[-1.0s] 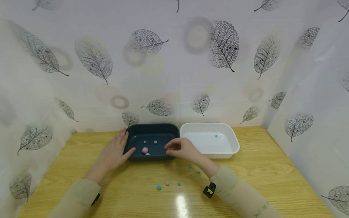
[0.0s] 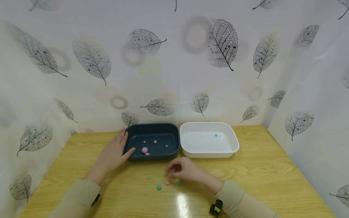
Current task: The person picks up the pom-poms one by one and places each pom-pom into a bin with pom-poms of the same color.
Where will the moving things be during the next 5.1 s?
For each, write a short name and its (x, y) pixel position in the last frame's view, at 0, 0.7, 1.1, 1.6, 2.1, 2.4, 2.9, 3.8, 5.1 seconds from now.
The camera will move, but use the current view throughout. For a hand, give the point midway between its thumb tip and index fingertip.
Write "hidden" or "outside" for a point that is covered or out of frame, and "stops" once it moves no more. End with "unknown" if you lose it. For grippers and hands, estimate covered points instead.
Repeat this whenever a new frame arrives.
small pink pom-pom: (167, 183) (167, 182) (167, 182) (167, 182) (166, 177) (165, 173) (163, 163) (164, 135) hidden
right hand: (167, 175) (165, 183) (165, 184) (165, 184) (164, 179) (163, 174) (161, 165) (163, 136) (165, 132)

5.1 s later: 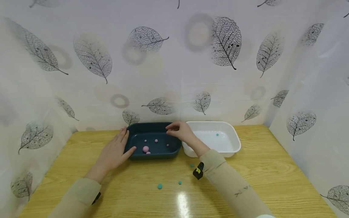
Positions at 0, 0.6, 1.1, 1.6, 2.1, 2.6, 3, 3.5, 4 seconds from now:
right hand: (166, 131) (179, 126) (197, 126) (218, 125) (225, 132) (227, 136) (227, 137) unknown

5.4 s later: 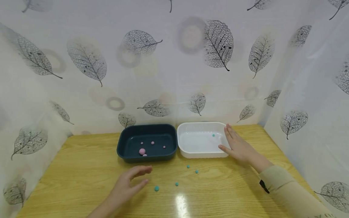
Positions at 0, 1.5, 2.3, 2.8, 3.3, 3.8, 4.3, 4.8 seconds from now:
larger teal pom-pom: (156, 188) (157, 189) (158, 186) (164, 182) (173, 176) (180, 168) (187, 158) (189, 143)
left hand: (150, 174) (159, 188) (159, 188) (165, 184) (174, 178) (181, 168) (188, 158) (190, 143)

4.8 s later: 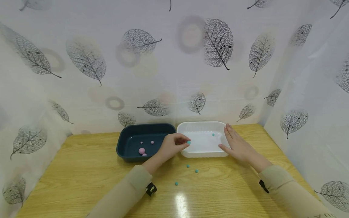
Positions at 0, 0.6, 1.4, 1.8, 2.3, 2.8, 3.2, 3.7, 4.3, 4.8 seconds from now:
larger teal pom-pom: (189, 142) (187, 133) (186, 129) (197, 150) hidden hidden hidden hidden hidden hidden
left hand: (190, 143) (188, 132) (187, 129) (187, 129) (185, 131) (181, 139) (180, 150) (178, 164) (178, 174) (178, 182)

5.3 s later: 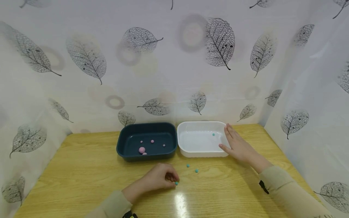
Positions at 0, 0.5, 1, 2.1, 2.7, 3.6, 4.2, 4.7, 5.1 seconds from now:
small teal pom-pom: (177, 183) (176, 184) (177, 184) (183, 172) (190, 158) hidden hidden (206, 148) (206, 148)
left hand: (177, 185) (177, 186) (178, 185) (183, 172) (191, 157) (190, 131) (188, 129) stops

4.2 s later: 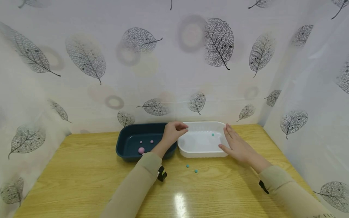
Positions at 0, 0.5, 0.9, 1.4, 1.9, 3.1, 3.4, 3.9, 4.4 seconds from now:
left hand: (187, 129) (187, 128) (187, 128) (187, 133) (185, 143) (189, 164) (189, 164) (188, 166) (188, 168)

